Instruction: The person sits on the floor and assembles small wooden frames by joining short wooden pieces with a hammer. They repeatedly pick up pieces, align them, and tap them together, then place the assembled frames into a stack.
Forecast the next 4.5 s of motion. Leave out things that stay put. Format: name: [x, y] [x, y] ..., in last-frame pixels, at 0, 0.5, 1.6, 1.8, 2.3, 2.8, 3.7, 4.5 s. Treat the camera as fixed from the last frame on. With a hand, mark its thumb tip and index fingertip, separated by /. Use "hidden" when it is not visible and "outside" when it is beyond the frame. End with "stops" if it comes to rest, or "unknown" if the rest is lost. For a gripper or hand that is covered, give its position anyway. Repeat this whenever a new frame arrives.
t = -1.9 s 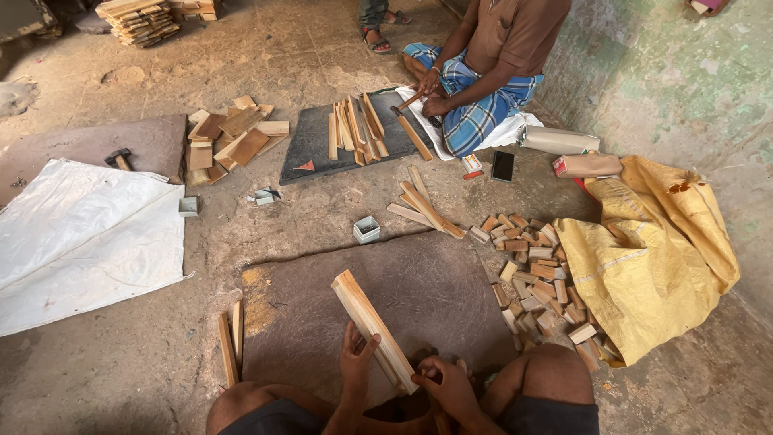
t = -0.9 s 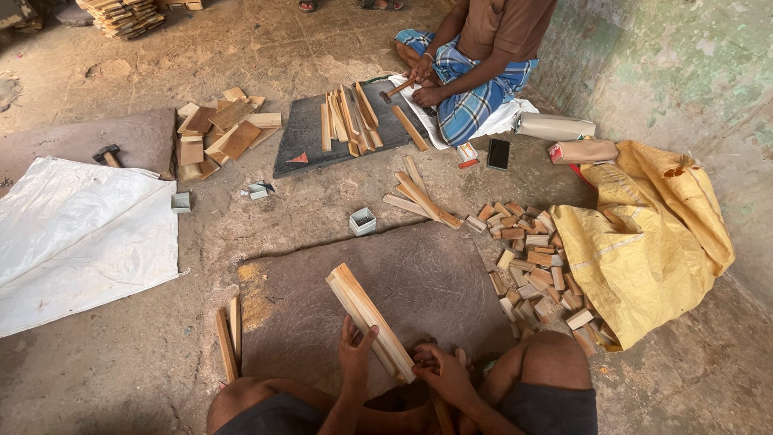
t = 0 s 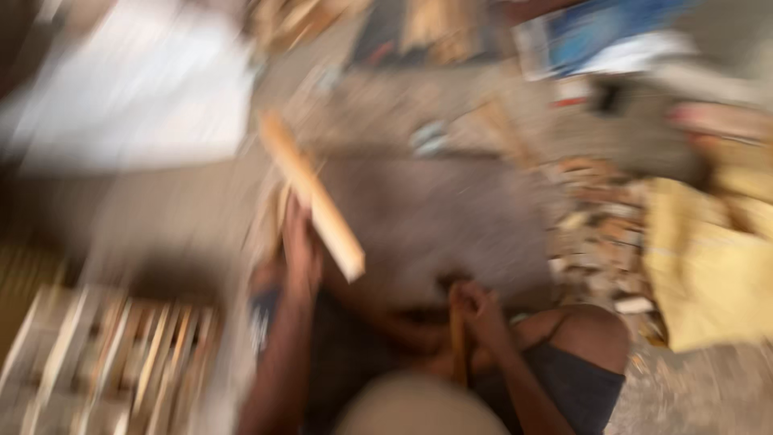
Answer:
rectangular wooden frame: [312, 196] [52, 305] [61, 344] stops
left hand: [306, 211]/[296, 192] [83, 272]/[8, 319] [236, 271]/[206, 246] [355, 289]/[340, 256] [500, 423]/[558, 376] [532, 414]/[587, 393] [504, 262]/[544, 245] [308, 210]/[293, 208]
right hand: [455, 302]/[455, 288] [437, 296]/[439, 281] [437, 292]/[438, 278] [458, 293]/[459, 277] [497, 312]/[499, 294] [493, 314]/[495, 301] [493, 310]/[497, 301] [492, 319]/[496, 306]

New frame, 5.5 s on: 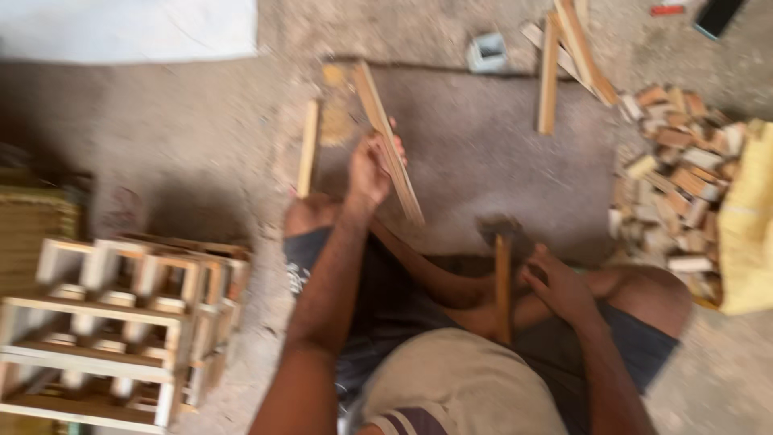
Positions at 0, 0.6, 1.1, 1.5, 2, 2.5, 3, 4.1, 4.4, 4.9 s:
brown wooden slat: [388, 143] [373, 143] [344, 155] [373, 149] [374, 156] [391, 150] [395, 153] [393, 144] [398, 164] [402, 156]
small wooden block: hidden hidden hidden hidden hidden hidden hidden [525, 173] [490, 196] [477, 201]
left hand: [380, 143]/[394, 132] [366, 111]/[389, 112] [336, 116]/[364, 117] [361, 114]/[383, 116] [356, 118]/[382, 132] [374, 113]/[395, 129] [378, 117]/[401, 130] [373, 113]/[388, 109] [368, 117]/[400, 112] [386, 108]/[380, 85]
right hand: [528, 279]/[532, 263] [526, 262]/[532, 242] [502, 248]/[510, 230] [515, 251]/[518, 237] [617, 205]/[618, 198] [666, 178]/[676, 167] [658, 187]/[676, 170] [540, 174]/[515, 171] [500, 197]/[496, 181] [489, 207]/[481, 202]

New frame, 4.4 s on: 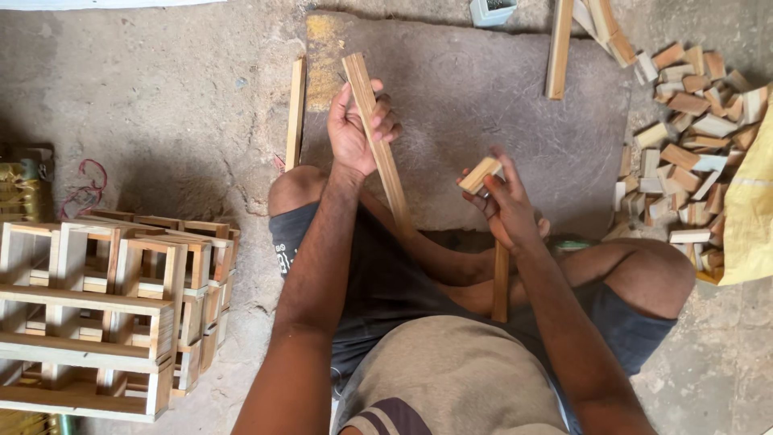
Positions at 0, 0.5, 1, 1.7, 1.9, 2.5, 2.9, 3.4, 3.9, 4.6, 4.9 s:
wooden-handled hammer: [501, 266] [501, 266] [501, 266] [501, 266] [503, 243] [489, 197] [478, 255] stops
brown wooden slat: [378, 143] [380, 132] [359, 137] [364, 145] [361, 145] [352, 146] [375, 155] [363, 163] [389, 157] [376, 73] [364, 104]
small wooden block: [479, 175] [462, 179] [436, 156] [428, 152] [428, 152] [417, 151] [329, 114] [325, 127] [352, 123] [414, 145] [288, 116]
small wooden block: hidden hidden hidden hidden hidden hidden hidden [639, 112] [641, 158] [473, 161] [434, 152]
left hand: [342, 85]/[379, 81] [362, 75]/[355, 45] [443, 150]/[442, 119] [443, 160]/[447, 134] [440, 160]/[443, 134] [435, 148]/[428, 124] [337, 119]/[320, 130] [332, 138]/[315, 141] [375, 113]/[360, 96] [385, 8]/outside [455, 111]/[446, 82]
right hand: [490, 177]/[487, 158] [478, 186]/[469, 179] [446, 165]/[449, 142] [461, 187]/[487, 156] [476, 230]/[477, 238] [490, 226]/[493, 223] [556, 207]/[557, 204] [633, 114]/[666, 106] [661, 162]/[660, 131] [474, 173]/[482, 152] [442, 167]/[449, 142]

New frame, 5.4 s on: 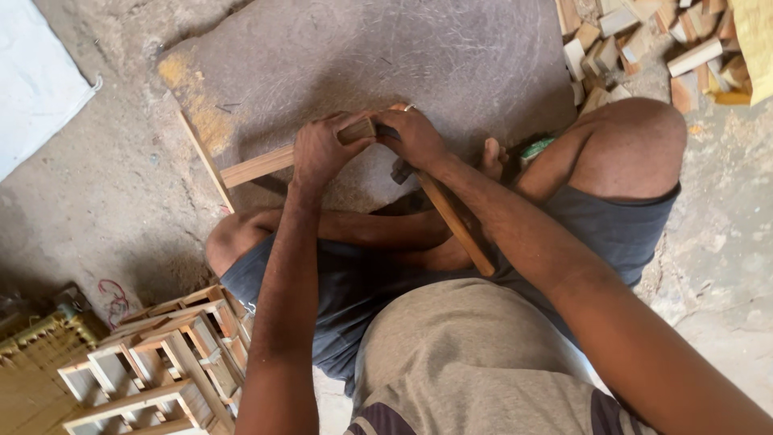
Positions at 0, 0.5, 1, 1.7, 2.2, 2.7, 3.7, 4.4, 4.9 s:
wooden-handled hammer: [447, 211] [447, 211] [439, 160] [466, 221] [455, 254] stops
brown wooden slat: [296, 155] [307, 159] [291, 162] [238, 199] [292, 181] [284, 178] stops
pale wooden slat: [205, 161] [205, 161] [205, 161] [205, 161] [205, 161] [194, 159] [344, 152] [361, 138] [329, 122]
small wooden block: hidden hidden hidden [332, 145] [382, 122] [382, 111] stops
small wooden block: [373, 126] [374, 128] [368, 122] [257, 139] [245, 161] [237, 176] stops
left hand: [372, 143]/[365, 111] [374, 139]/[366, 112] [374, 141]/[361, 101] [272, 157]/[244, 129] [249, 160]/[222, 121] [207, 154]/[189, 158] [358, 157]/[351, 141] [354, 150]/[316, 117] [383, 112]/[373, 80]
right hand: [374, 139]/[367, 117] [370, 158]/[372, 117] [440, 191]/[454, 173] [452, 204]/[473, 162] unknown

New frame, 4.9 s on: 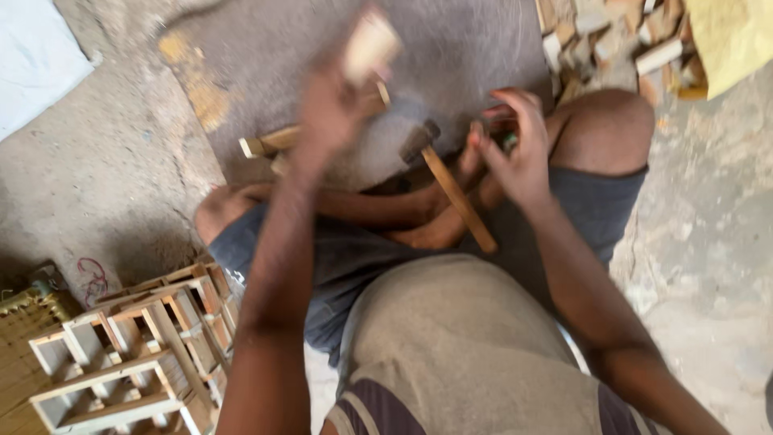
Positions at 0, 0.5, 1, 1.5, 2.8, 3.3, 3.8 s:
wooden-handled hammer: [449, 186] [466, 189] [459, 176] [415, 116] [440, 124] [430, 126] [508, 175]
pale wooden slat: [338, 91] [309, 122] [311, 124] [304, 127] [294, 131] stops
left hand: [389, 84]/[379, 56] [384, 110]/[368, 85] [382, 110]/[369, 86] [381, 111]/[353, 51] [369, 112]/[360, 94] [367, 112]/[359, 91] [371, 111]/[354, 69]
right hand: [474, 138]/[492, 106] [430, 168]/[430, 142] [433, 180]/[438, 160] [430, 141]/[441, 128] [430, 151]/[433, 155] [421, 156]/[426, 161] [441, 160]/[448, 134]

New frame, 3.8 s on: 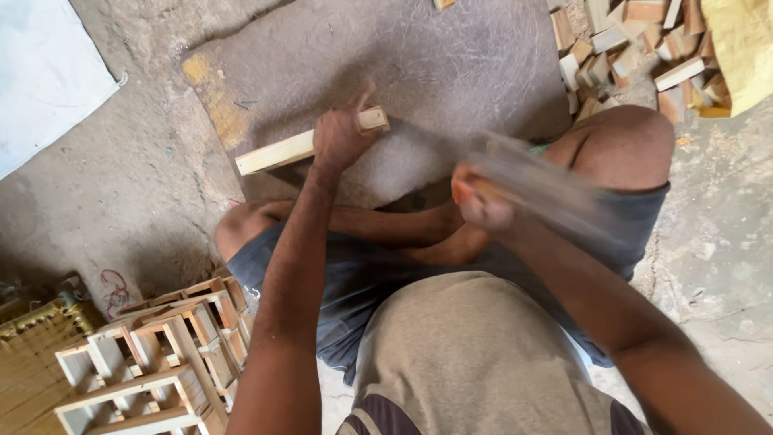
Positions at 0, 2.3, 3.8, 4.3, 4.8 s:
wooden-handled hammer: [519, 193] [442, 182] stops
pale wooden slat: [312, 141] [60, 297] hidden hidden hidden
left hand: [384, 125]/[369, 84] [57, 294]/[26, 329] [184, 189]/[203, 201] [355, 179]/[351, 168] [359, 180]/[354, 167]
right hand: [453, 176]/[460, 151] [416, 227]/[411, 207] [422, 227]/[418, 207] [423, 218]/[423, 200] [424, 212]/[423, 197]

